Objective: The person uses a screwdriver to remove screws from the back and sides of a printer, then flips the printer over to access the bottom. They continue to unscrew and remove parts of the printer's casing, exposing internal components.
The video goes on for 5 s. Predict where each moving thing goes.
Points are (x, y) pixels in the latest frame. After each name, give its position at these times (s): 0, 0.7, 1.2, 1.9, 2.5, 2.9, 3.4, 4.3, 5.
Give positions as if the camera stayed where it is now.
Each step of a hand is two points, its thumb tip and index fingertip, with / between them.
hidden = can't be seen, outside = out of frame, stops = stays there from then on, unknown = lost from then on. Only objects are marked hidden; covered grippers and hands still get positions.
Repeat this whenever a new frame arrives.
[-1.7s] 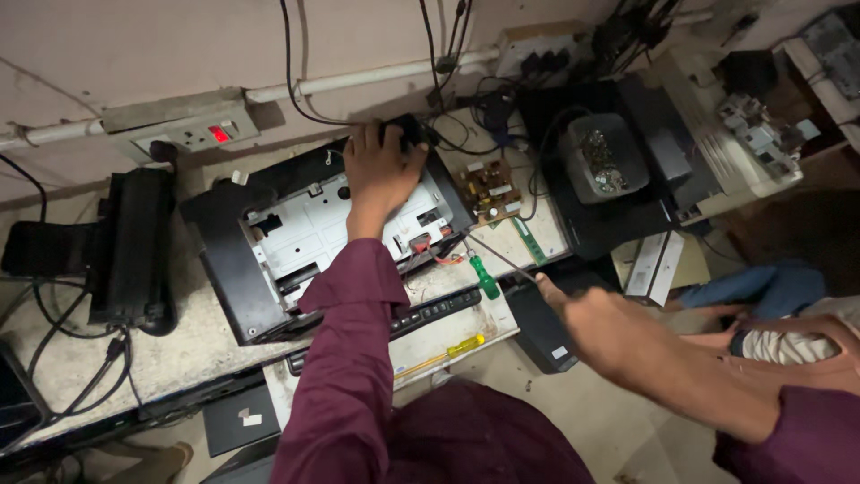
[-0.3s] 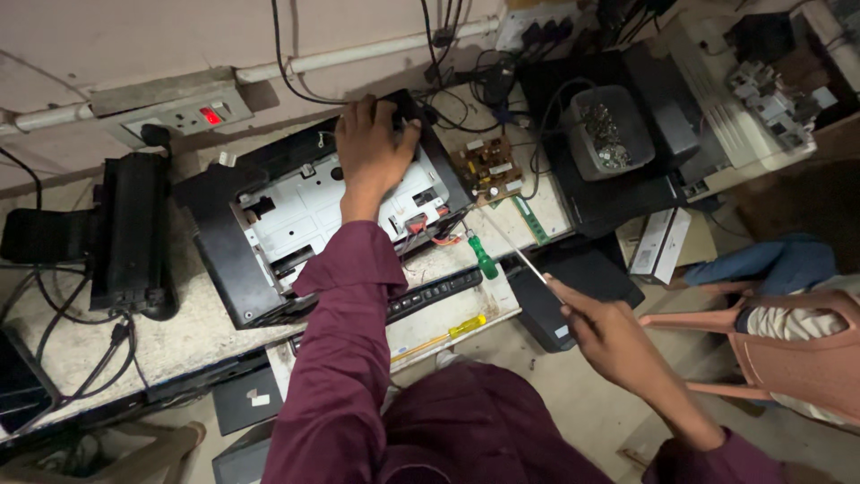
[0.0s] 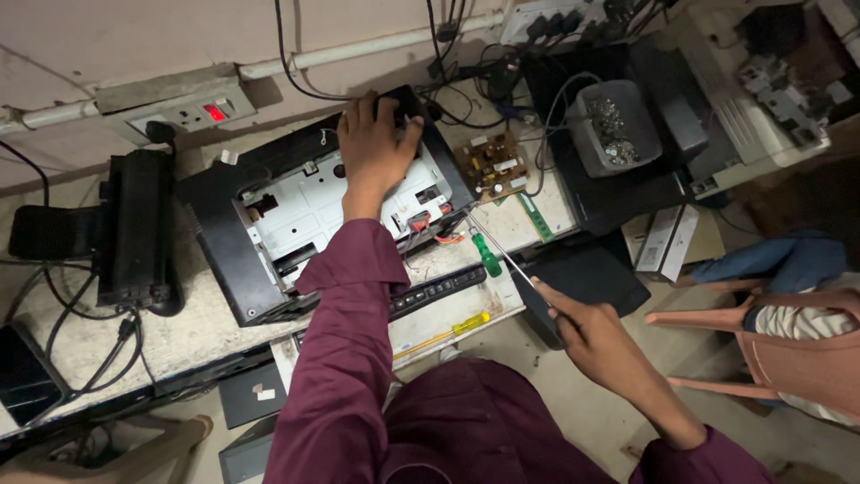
black printer with exposed metal plate: (325, 211) (322, 208) (323, 210) (323, 209) (323, 209) (334, 203) (299, 197) (327, 193) (324, 201)
long green-handled screwdriver: (521, 272) (506, 262) (482, 264) (400, 325) (498, 219) (422, 207) (439, 243) (471, 312) (474, 304)
left hand: (416, 123)/(393, 104) (416, 123)/(392, 103) (416, 127)/(390, 103) (368, 329)/(365, 327) (175, 280)/(189, 279) (220, 207)/(176, 191) (237, 249)/(200, 247) (247, 200)/(228, 216) (243, 202)/(220, 214)
right hand: (559, 317)/(536, 278) (535, 307)/(519, 263) (490, 309)/(488, 276) (436, 365)/(423, 337) (460, 277)/(453, 288) (408, 251)/(404, 237) (479, 284)/(483, 286) (516, 343)/(497, 315) (517, 320)/(504, 302)

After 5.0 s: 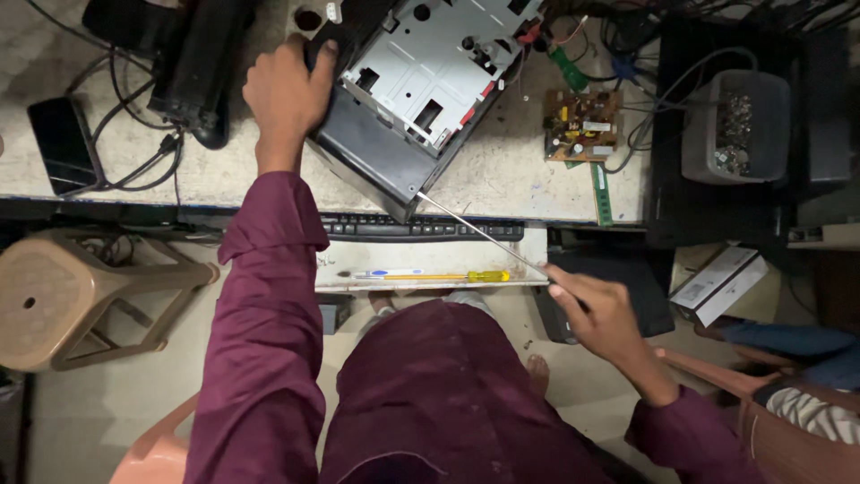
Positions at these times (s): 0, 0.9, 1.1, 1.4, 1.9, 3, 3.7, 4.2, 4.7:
black printer with exposed metal plate: (414, 78) (412, 74) (413, 74) (411, 75) (411, 77) (400, 82) (365, 87) (374, 103) (391, 120)
long green-handled screwdriver: (517, 255) (501, 259) (501, 259) (494, 255) (505, 252) (507, 175) (384, 72) (600, 245) (472, 304)
left hand: (330, 42)/(302, 47) (328, 39)/(305, 47) (329, 40)/(304, 48) (327, 40)/(303, 48) (306, 24)/(296, 40) (405, 135)/(363, 60) (401, 194)/(348, 100) (296, 156)/(255, 113) (313, 72)/(292, 66)
right hand: (553, 290)/(549, 267) (534, 295)/(530, 274) (529, 294)/(526, 272) (527, 290)/(519, 266) (548, 293)/(537, 255) (553, 188)/(550, 151) (494, 211)/(505, 198) (611, 299)/(616, 290) (485, 333)/(490, 321)

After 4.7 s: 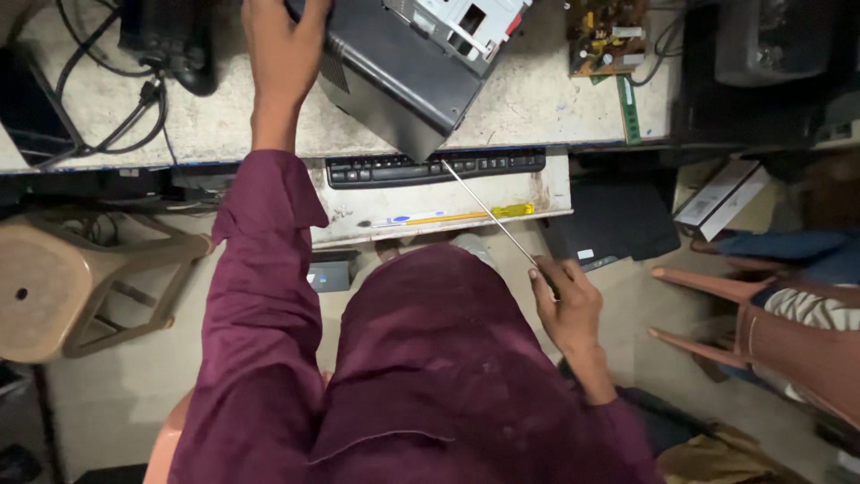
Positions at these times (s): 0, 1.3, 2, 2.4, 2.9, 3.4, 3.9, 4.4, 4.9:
long green-handled screwdriver: (517, 245) (507, 231) (515, 203) (512, 176) (463, 151) (551, 206) (556, 193) (566, 183) (571, 183)
left hand: outside outside outside/(293, 8) (292, 10)/(282, 29) outside/(287, 23) (290, 1)/(287, 31) (299, 5)/(297, 31) outside/(296, 23) outside/(297, 22)
right hand: (534, 273)/(538, 259) (522, 261)/(527, 247) (550, 237)/(551, 222) (543, 190)/(558, 197) (505, 147)/(512, 142) (584, 237)/(584, 235) (587, 222)/(591, 219) (605, 210)/(609, 205) (609, 210)/(612, 207)

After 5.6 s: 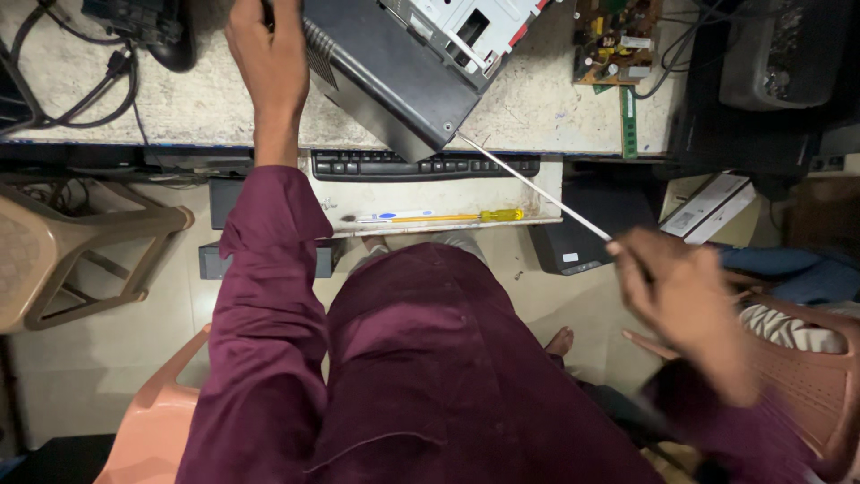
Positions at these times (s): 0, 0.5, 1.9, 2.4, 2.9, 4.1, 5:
black printer with exposed metal plate: (419, 48) (419, 40) (391, 27) (391, 27) (391, 27) (435, 39) (426, 40)
long green-handled screwdriver: (571, 212) (577, 205) (485, 30) outside outside (505, 156) (475, 238)
left hand: outside/(280, 8) outside (465, 53)/(484, 37) (439, 35)/(449, 42) (465, 47)/(480, 55) (291, 57)/(306, 18) outside
right hand: (622, 249)/(610, 245) (624, 247)/(637, 221) unknown

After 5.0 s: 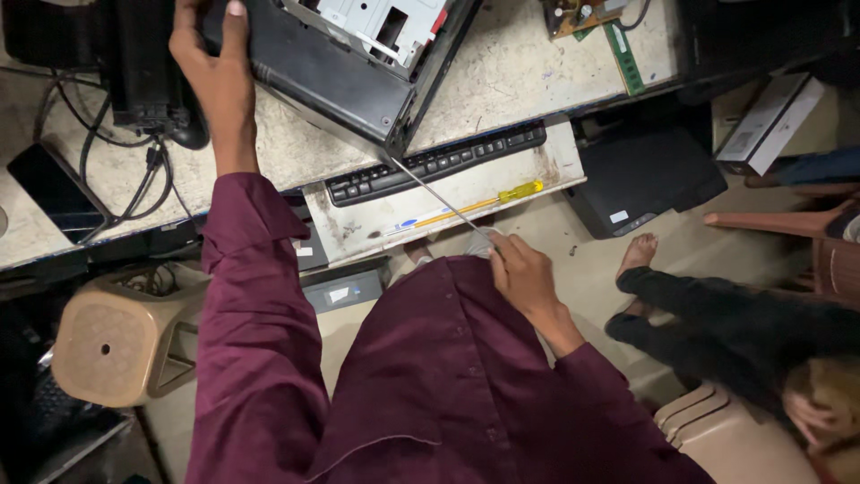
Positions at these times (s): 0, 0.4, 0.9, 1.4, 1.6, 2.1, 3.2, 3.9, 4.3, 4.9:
black printer with exposed metal plate: (356, 47) (366, 56) (359, 66) (358, 75) (359, 72) (357, 72) (356, 78) (389, 80) stops
long green-handled screwdriver: (464, 219) (496, 176) (471, 221) (472, 232) (475, 239) (473, 235) (480, 185) (486, 161) (509, 162) (526, 168)
left hand: (237, 12)/outside (243, 19)/(201, 2) (224, 28)/(187, 23) (220, 34)/(192, 34) (225, 33)/(193, 26) (225, 31)/(188, 25) (226, 44)/(200, 42) (391, 166)/(317, 151) (467, 220)/(465, 212) (557, 187)/(557, 173)
right hand: (493, 253)/(493, 237) (529, 188)/(546, 193) (506, 241)/(512, 243) (503, 272)/(494, 246) (501, 276)/(496, 250) (501, 272)/(494, 247) (506, 200)/(498, 189) (522, 176)/(511, 167) (542, 171)/(530, 165) (559, 174)/(540, 164)

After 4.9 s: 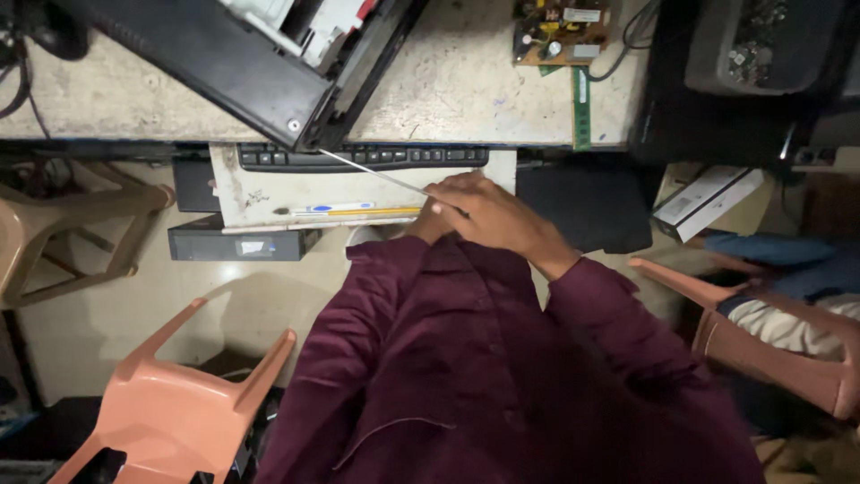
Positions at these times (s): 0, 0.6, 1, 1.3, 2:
long green-handled screwdriver: (406, 186) (333, 201) (336, 200) (332, 207) (320, 216)
short green-handled screwdriver: hidden outside outside (452, 34) (359, 184)
left hand: (473, 200)/(477, 185) (307, 205)/(342, 197) (313, 185)/(333, 195) (303, 187)/(322, 197) (303, 190)/(320, 204)
right hand: (439, 203)/(423, 185) (362, 250)/(346, 206) outside (529, 128)/(536, 117) (374, 193)/(343, 163)

